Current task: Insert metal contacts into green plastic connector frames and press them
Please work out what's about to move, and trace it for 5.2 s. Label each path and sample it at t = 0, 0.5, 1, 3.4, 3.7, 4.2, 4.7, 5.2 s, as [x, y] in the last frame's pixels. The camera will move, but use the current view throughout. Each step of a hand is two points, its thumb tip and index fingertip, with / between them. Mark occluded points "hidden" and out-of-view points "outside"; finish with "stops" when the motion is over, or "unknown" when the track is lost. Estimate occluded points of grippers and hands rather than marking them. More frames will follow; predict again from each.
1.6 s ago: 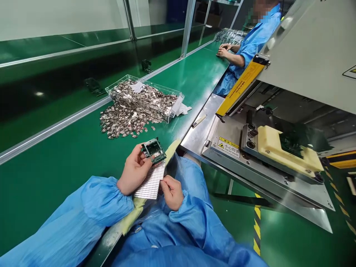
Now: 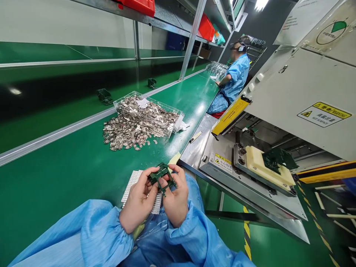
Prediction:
green plastic connector frame: [161, 177] [161, 179] [342, 237] hidden hidden hidden hidden hidden
green plastic connector frame: [272, 160] [272, 160] [272, 160] [49, 105] [77, 106] stops
green plastic connector frame: hidden hidden hidden outside outside [20, 165] [70, 168] [136, 188]
small metal contact: hidden hidden hidden hidden hidden hidden [165, 145] [151, 190]
left hand: [158, 184]/[159, 171] [163, 184]/[161, 171] [279, 186]/[276, 157] [67, 107]/[46, 101] unknown
right hand: [163, 179]/[162, 181] [168, 188]/[173, 164] [341, 258]/[328, 218] [180, 158]/[178, 157] [156, 142]/[157, 140] [159, 145]/[158, 143] [163, 150]/[163, 150] [153, 190]/[154, 192]

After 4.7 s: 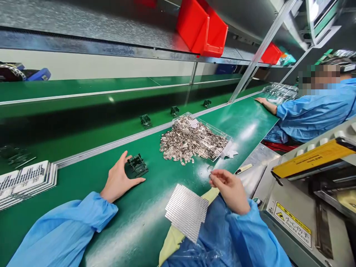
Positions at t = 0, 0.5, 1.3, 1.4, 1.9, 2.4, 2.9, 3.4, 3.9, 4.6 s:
green plastic connector frame: [137, 165] [180, 204] [188, 220] [188, 219] [187, 221] [189, 226] [188, 228] [194, 242] [211, 195] [208, 194]
sheet of small silver pads: [186, 211] [186, 211] [186, 211] [186, 211] [186, 211] [186, 211] [186, 211] [186, 211] [193, 223] [204, 221]
small metal contact: [211, 171] [197, 215] hidden hidden hidden hidden hidden [201, 256] [212, 202] [212, 200]
left hand: [143, 174]/[128, 151] [188, 221]/[179, 194] [188, 225]/[190, 209] [188, 224]/[188, 209] [189, 225]/[188, 209] [190, 232]/[191, 215] [193, 236]/[191, 217] [200, 255]/[198, 229] [215, 203]/[210, 191] [214, 203]/[207, 189]
right hand: [209, 175]/[208, 174] [200, 216]/[199, 218] [195, 224]/[195, 225] [196, 223]/[197, 221] [194, 224]/[200, 226] [197, 228]/[197, 232] [195, 234]/[202, 237] [206, 248]/[211, 251] [203, 222]/[196, 227] [193, 231]/[194, 239]

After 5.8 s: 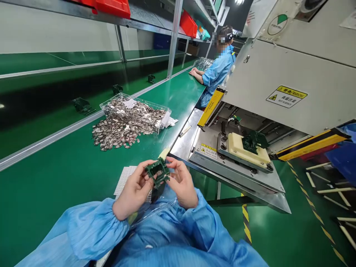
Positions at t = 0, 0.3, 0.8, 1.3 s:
green plastic connector frame: [250, 142] [250, 142] [254, 141] [193, 164]
green plastic connector frame: [158, 172] [206, 187] [299, 166] [260, 145]
left hand: [158, 176]/[157, 164] [196, 190]/[201, 170] [271, 147]/[256, 130] [201, 170]/[199, 154]
right hand: [165, 177]/[170, 167] [221, 219]/[213, 172] [297, 173]/[315, 162] [271, 153]/[277, 140]

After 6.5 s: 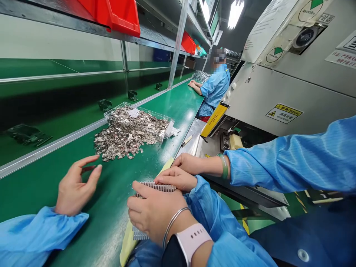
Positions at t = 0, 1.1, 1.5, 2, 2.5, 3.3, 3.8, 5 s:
left hand: [101, 168]/[96, 155] [118, 187]/[117, 179] stops
right hand: [157, 180]/[152, 186] [164, 186]/[160, 186] [167, 190]/[163, 191] [173, 192]/[169, 192] [172, 187]/[170, 186] [171, 182]/[170, 184] [172, 184]/[171, 183] [172, 175]/[173, 174]

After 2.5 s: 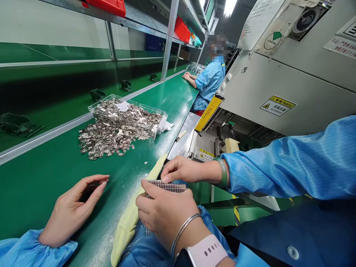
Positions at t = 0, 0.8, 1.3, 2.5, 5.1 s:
left hand: [107, 187]/[107, 179] [107, 187]/[107, 179] [107, 187]/[107, 179] [106, 189]/[107, 179] [111, 194]/[114, 192]
right hand: [164, 184]/[163, 183] [163, 180]/[162, 181] [164, 181]/[164, 179] [165, 171]/[166, 170] [156, 186]/[156, 185]

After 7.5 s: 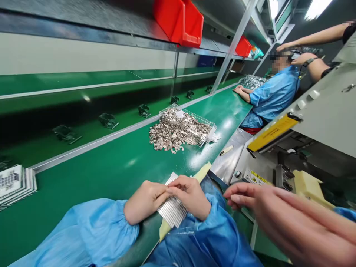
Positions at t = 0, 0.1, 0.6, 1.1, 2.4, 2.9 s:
sheet of small silver pads: [173, 206] [173, 203] [165, 206] stops
left hand: [171, 191]/[169, 200] [170, 190]/[168, 200] [105, 178]/[106, 179] [70, 190]/[73, 189] [52, 213]/[54, 208] [83, 191]/[77, 186]
right hand: [169, 185]/[168, 188] [169, 186]/[167, 192] [134, 182]/[137, 184] [123, 177]/[131, 175] [168, 176]/[168, 182] [180, 174]/[182, 185]

